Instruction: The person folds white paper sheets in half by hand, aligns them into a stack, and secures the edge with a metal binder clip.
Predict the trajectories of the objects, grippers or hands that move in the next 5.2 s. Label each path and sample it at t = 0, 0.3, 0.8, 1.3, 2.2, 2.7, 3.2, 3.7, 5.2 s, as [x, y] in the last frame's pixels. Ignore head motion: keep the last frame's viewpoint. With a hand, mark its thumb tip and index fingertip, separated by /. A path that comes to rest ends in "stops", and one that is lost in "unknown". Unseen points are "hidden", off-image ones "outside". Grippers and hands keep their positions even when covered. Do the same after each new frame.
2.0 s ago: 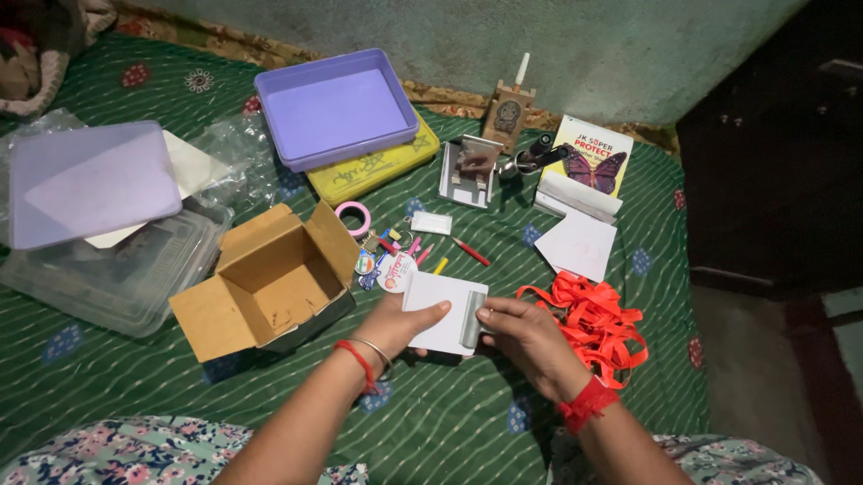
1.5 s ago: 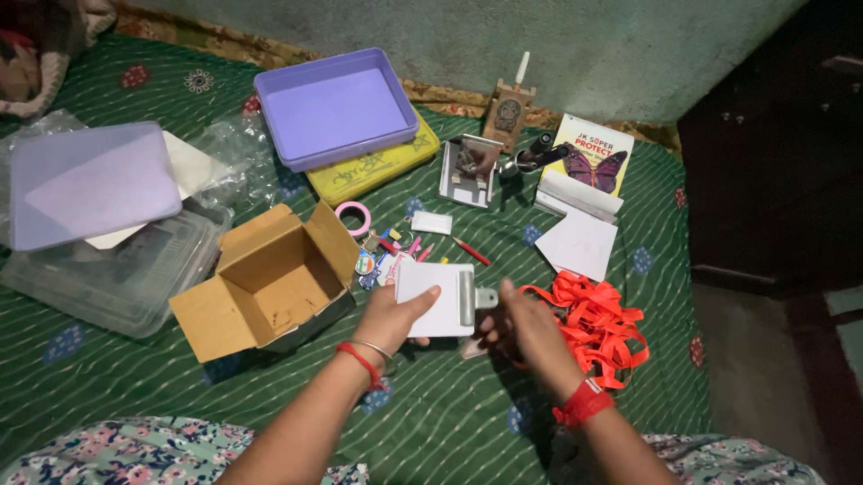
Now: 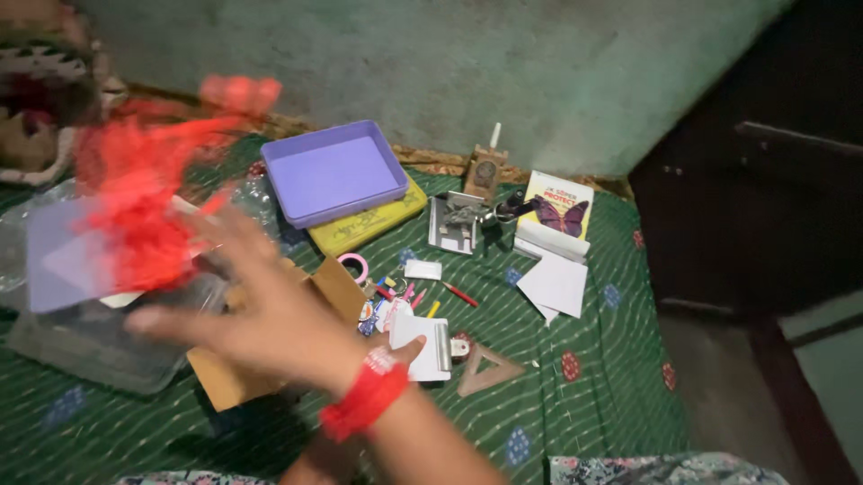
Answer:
stack of white paper sheets: [421, 348] [424, 337] [397, 327] [404, 323] [434, 324] [456, 334] stops
metal binder clip: [449, 348] [448, 338] [435, 318] [446, 309] [475, 314] [489, 326] stops
bundle of red ribbon: [146, 195] [89, 242] stops
left hand: [422, 333]/[416, 338] [418, 329]/[411, 338] [399, 320]/[401, 324] [406, 314]/[408, 316] [440, 319]/[441, 319] [462, 328]/[463, 328] stops
right hand: [202, 313]/[208, 237] [304, 350]/[302, 307] [493, 324]/[497, 311] [467, 308]/[459, 311] [486, 305]/[478, 332] [502, 316]/[492, 339] [503, 317]/[493, 340] [505, 313]/[500, 345] [505, 309]/[492, 343]

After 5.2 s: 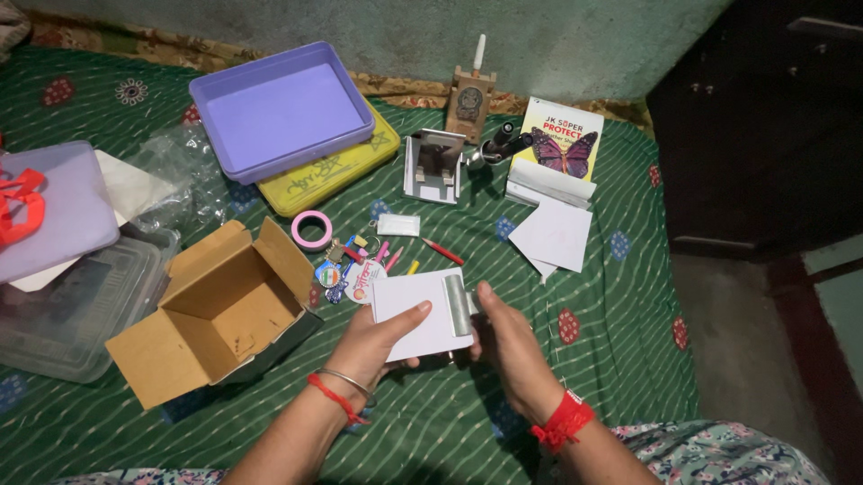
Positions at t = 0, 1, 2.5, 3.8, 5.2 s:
metal binder clip: [460, 304] [463, 309] [538, 279] stops
left hand: [424, 306]/[432, 304] [412, 308]/[421, 305] [397, 315]/[400, 304] [403, 335]/[410, 316] [408, 319]/[391, 304]
right hand: [485, 287]/[468, 328] [491, 283]/[481, 324] [502, 298]/[515, 284] [444, 328]/[437, 312] [460, 307]/[457, 292]

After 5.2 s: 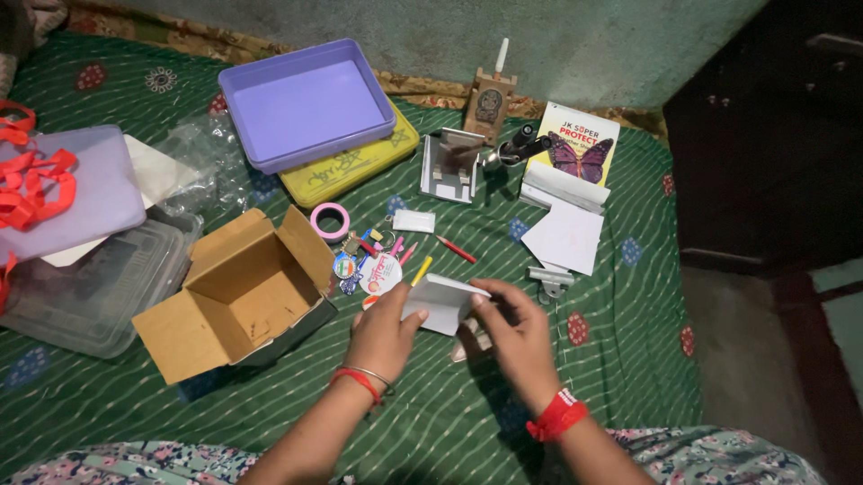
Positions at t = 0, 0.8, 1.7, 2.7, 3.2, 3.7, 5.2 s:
stack of white paper sheets: [442, 302] [436, 299] [443, 300] [446, 301] [444, 300] [456, 313] [458, 324]
translucent triangular set square: [469, 341] [469, 341] [469, 341] [467, 335] [532, 310] stops
left hand: [423, 312]/[407, 296] [407, 286]/[407, 285] [406, 303]/[411, 286] [413, 308]/[417, 295] [410, 307]/[415, 293] [422, 318]/[427, 301] [431, 329]/[441, 314]
right hand: [477, 301]/[473, 286] [475, 315]/[466, 309] [468, 321]/[464, 283] [475, 345]/[490, 284] [536, 316]/[554, 308] [558, 276]/[542, 267] [467, 310]/[475, 289]

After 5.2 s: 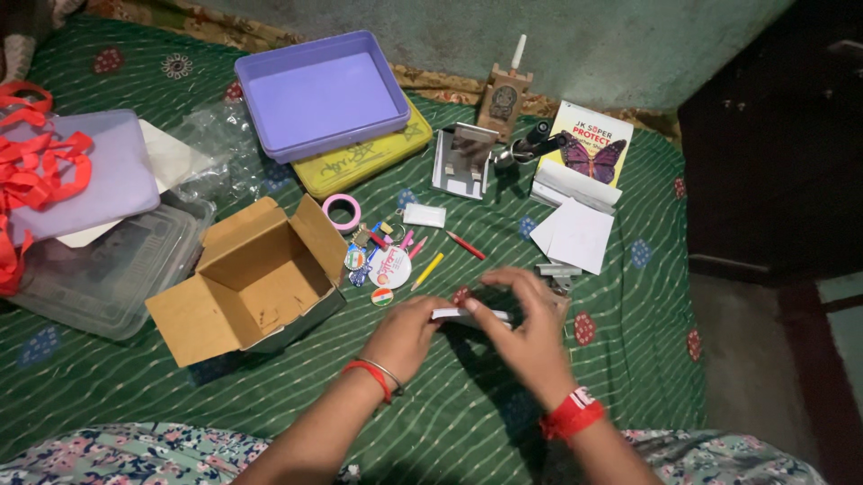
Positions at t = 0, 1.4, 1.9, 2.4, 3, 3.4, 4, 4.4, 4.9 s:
stack of white paper sheets: [467, 317] [449, 329] [445, 341] [442, 343] [441, 346] [443, 345] [448, 345] [446, 331] [460, 322]
left hand: [439, 321]/[449, 307] [458, 316]/[468, 310] [458, 327]/[473, 321] [453, 322]/[469, 318] [460, 341]/[475, 326] [463, 345]/[473, 327] [479, 349]/[488, 319] [458, 324]/[470, 311] [447, 312]/[453, 315]
right hand: [476, 303]/[485, 282] [428, 382]/[463, 273] [439, 383]/[451, 287] [443, 383]/[448, 286] [439, 388]/[440, 294] [440, 394]/[450, 286] [438, 395]/[456, 279] [443, 384]/[476, 262] [449, 375]/[483, 257]

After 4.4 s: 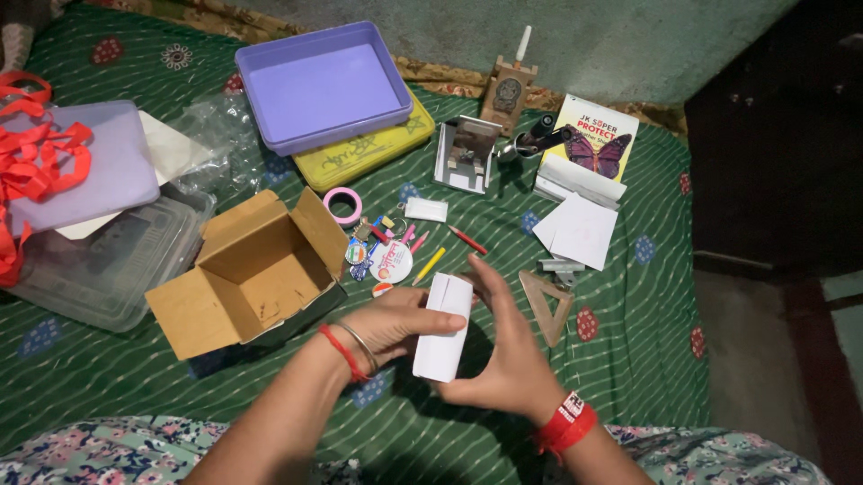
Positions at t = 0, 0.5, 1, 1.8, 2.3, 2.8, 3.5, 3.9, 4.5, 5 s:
stack of white paper sheets: [444, 327] [458, 319] [456, 326] [446, 331] [447, 326] [445, 334] [444, 332] [446, 329] [452, 323] [458, 312]
left hand: [456, 321]/[468, 307] [444, 309]/[450, 311] [458, 310]/[470, 311] [473, 338]/[472, 322] [473, 324]/[466, 312] [474, 321]/[467, 312] [470, 332]/[476, 314] [465, 323]/[471, 316] [466, 315]/[457, 298] [452, 315]/[442, 294]
right hand: [440, 381]/[474, 258] [446, 371]/[481, 253] [435, 382]/[466, 263] [436, 380]/[454, 275] [432, 377]/[471, 259] [422, 386]/[460, 267] [424, 383]/[454, 273] [430, 376]/[466, 262] [445, 362]/[478, 261] [455, 335]/[500, 260]

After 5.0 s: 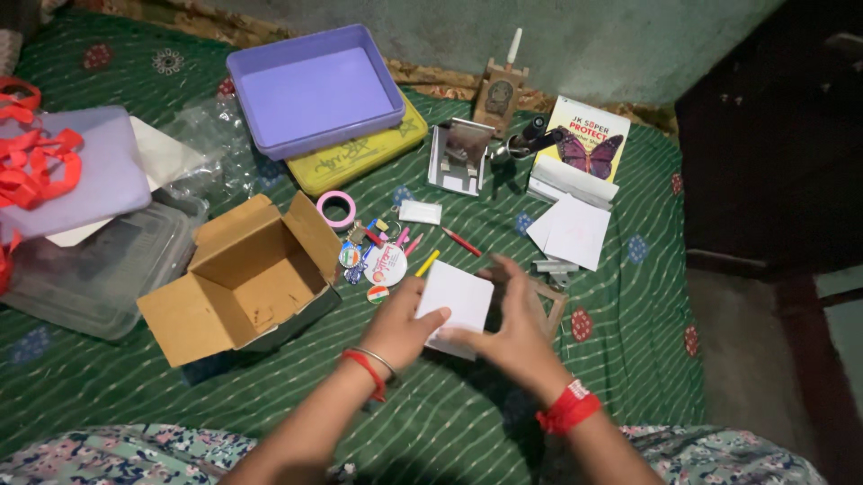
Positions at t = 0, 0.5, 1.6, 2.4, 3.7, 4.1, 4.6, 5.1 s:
stack of white paper sheets: [453, 310] [450, 312] [466, 290] [454, 298] [456, 274] [450, 296] [464, 291] [456, 298]
left hand: [447, 313]/[437, 292] [439, 313]/[425, 292] [424, 298]/[426, 281] [424, 308]/[416, 291] [426, 290]/[415, 279] [432, 299]/[424, 286] [435, 296]/[433, 266] [432, 311]/[427, 281]
right hand: [450, 333]/[495, 258] [486, 298]/[480, 289] [485, 304]/[490, 269] [468, 311]/[477, 294] [462, 311]/[459, 301] [484, 291]/[472, 277] [469, 305]/[485, 281] [464, 325]/[473, 285]

